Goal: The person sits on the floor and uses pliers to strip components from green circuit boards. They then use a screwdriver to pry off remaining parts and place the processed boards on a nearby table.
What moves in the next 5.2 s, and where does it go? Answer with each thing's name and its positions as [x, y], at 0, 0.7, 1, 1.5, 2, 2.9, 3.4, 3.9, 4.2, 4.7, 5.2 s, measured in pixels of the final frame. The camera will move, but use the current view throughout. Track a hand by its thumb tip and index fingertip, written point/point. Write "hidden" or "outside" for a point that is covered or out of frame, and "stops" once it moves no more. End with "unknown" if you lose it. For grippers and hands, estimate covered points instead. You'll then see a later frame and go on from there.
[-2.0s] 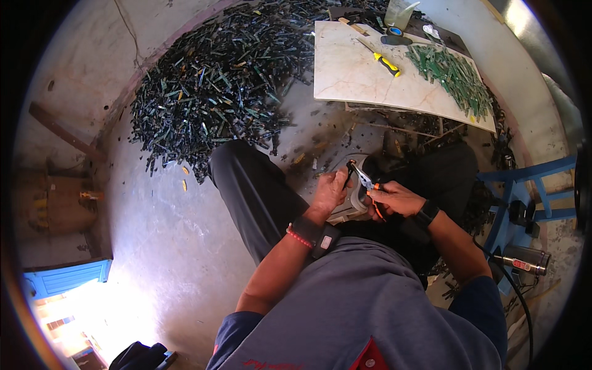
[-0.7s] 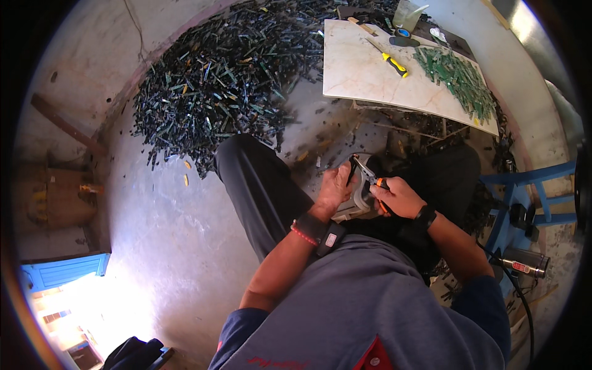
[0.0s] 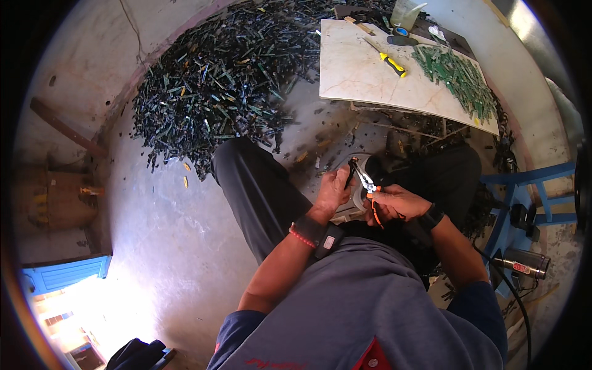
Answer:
orange and black needle-nose pliers: [373, 189] [371, 190] [372, 189] [377, 181] [376, 188] [368, 187] [369, 187] [373, 186] [375, 183] [374, 184] [384, 172]
right hand: [374, 194]/[368, 206] [374, 190]/[366, 206] [373, 193]/[369, 206] [375, 188]/[384, 189] [381, 187]/[374, 206] [370, 190]/[361, 204] [371, 190]/[363, 204] [370, 192]/[371, 202] [371, 188]/[382, 191] [369, 192]/[374, 200] [386, 171]/[376, 188]

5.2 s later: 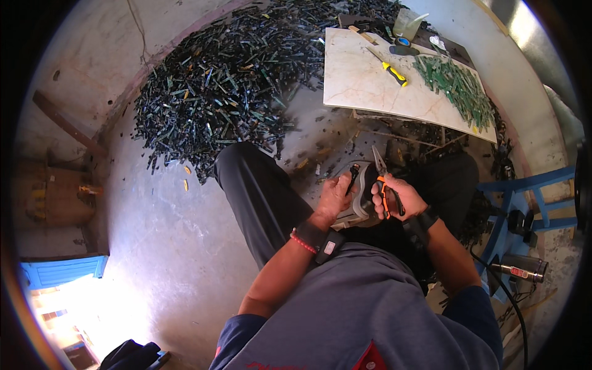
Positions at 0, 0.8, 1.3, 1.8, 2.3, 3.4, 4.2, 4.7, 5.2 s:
orange and black needle-nose pliers: [384, 179] [369, 195] [370, 195] [367, 196] [367, 195] [385, 184] [383, 184] [378, 191] [384, 190]
right hand: [386, 178]/[376, 194] [372, 196]/[363, 210] [375, 195]/[364, 209] [370, 195]/[360, 211] [368, 195]/[364, 209] [386, 191]/[388, 201] [384, 190]/[385, 203] [381, 193]/[374, 208] [388, 192]/[377, 203]

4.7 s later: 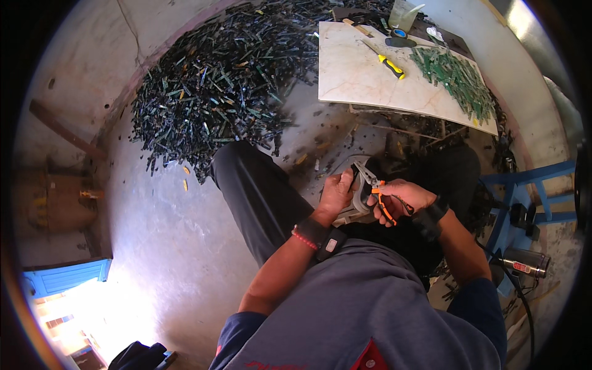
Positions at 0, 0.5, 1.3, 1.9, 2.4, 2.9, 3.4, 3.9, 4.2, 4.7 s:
orange and black needle-nose pliers: [377, 187] [383, 186] [383, 187] [384, 185] [419, 116] [423, 89] [419, 86] stops
left hand: [350, 170]/[352, 187] [345, 167]/[349, 184] [346, 165]/[351, 184] [347, 166]/[353, 185] [344, 166]/[351, 185] [343, 164]/[350, 182] [341, 164]/[348, 180] [346, 165]/[349, 179] [348, 168]/[352, 183] [339, 162]/[356, 180]
right hand: [381, 188]/[374, 204] [388, 187]/[377, 199] [386, 195]/[373, 197] [388, 192]/[374, 196] [415, 126]/[414, 131] [419, 95]/[427, 99] [418, 95]/[429, 86] [356, 169]/[355, 165] [357, 164]/[353, 165] [368, 156]/[359, 154]

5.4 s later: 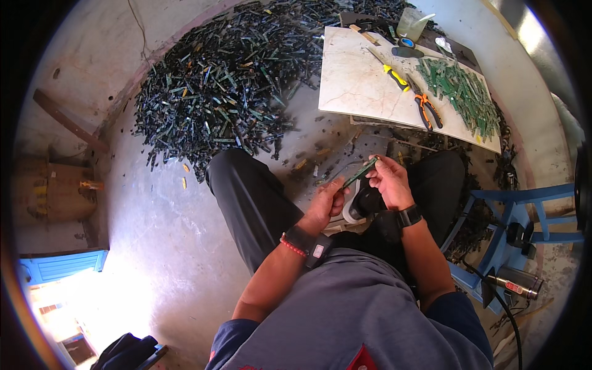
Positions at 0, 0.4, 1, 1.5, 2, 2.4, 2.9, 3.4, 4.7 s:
green circuit board strip with black casing: [358, 175] [356, 184] [348, 198] [341, 192] [351, 180] [350, 187] [352, 179] stops
right hand: [379, 161]/[371, 157] [367, 166]/[359, 164] [349, 177]/[343, 173] [352, 201]/[349, 193] [373, 181]/[366, 179] [370, 179]/[363, 177] [369, 174]/[362, 168] [368, 174]/[361, 168] [368, 180]/[360, 173]

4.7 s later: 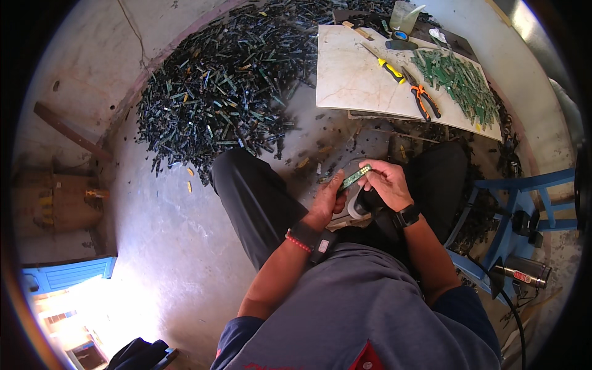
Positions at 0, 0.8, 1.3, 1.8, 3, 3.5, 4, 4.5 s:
green circuit board strip with black casing: [354, 178] [349, 183] [353, 179] [353, 178] [351, 183] [338, 187] [336, 187] [345, 190]
left hand: [341, 171]/[344, 193] [339, 180]/[339, 196] [340, 179]/[340, 195] [339, 178]/[339, 195] [335, 170]/[338, 189] [329, 165]/[344, 184] [329, 167]/[346, 182] [342, 169]/[349, 192]
right hand: [368, 174]/[361, 167] [367, 177]/[359, 172] [369, 171]/[362, 168] [366, 170]/[362, 167] [368, 179]/[361, 179] [347, 203]/[348, 193] [341, 210]/[341, 199] [356, 177]/[349, 174]

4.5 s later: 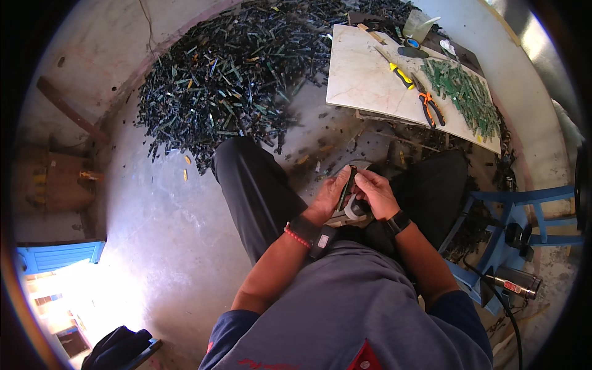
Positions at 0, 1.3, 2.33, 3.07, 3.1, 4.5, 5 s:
green circuit board strip with black casing: [347, 189] [362, 158] [366, 105] stops
yellow and black screwdriver: [396, 70] [396, 70] [398, 77] [404, 90] [408, 91] [394, 95] [389, 85]
left hand: [346, 167]/[350, 191] [348, 162]/[349, 183] [354, 109]/[359, 130] stops
right hand: [359, 176]/[352, 173] [374, 150]/[373, 145] [406, 88]/[411, 82] [424, 94]/[422, 91] [426, 93]/[424, 91] [400, 98]/[408, 93] [392, 75]/[402, 81]

